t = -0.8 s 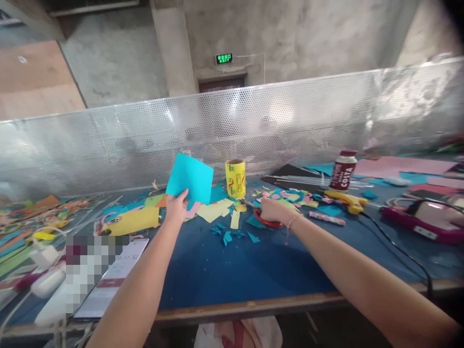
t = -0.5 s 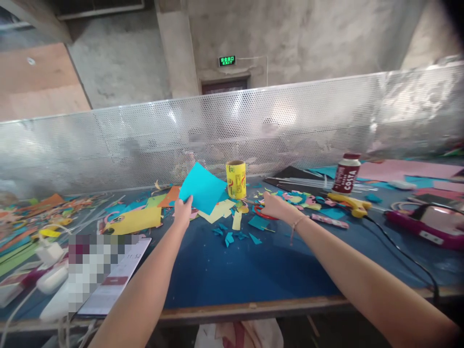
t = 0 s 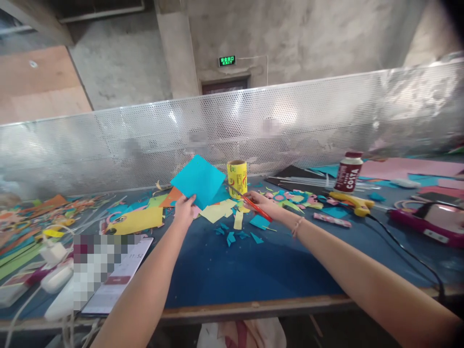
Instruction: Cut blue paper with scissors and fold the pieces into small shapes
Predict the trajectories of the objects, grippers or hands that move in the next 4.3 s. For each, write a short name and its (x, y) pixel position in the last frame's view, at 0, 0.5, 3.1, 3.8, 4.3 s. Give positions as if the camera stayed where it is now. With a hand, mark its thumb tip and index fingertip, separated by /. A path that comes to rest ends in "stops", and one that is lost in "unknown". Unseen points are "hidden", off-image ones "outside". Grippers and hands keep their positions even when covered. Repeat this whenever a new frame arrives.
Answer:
blue paper sheet: (198, 181) (192, 175) (209, 175) (215, 177) (215, 176)
red-handled scissors: (249, 202) (245, 211) hidden (245, 204) hidden
left hand: (198, 195)/(194, 193) (196, 194)/(187, 193) (211, 195)/(204, 189) (214, 197)/(209, 189) (213, 195)/(209, 188)

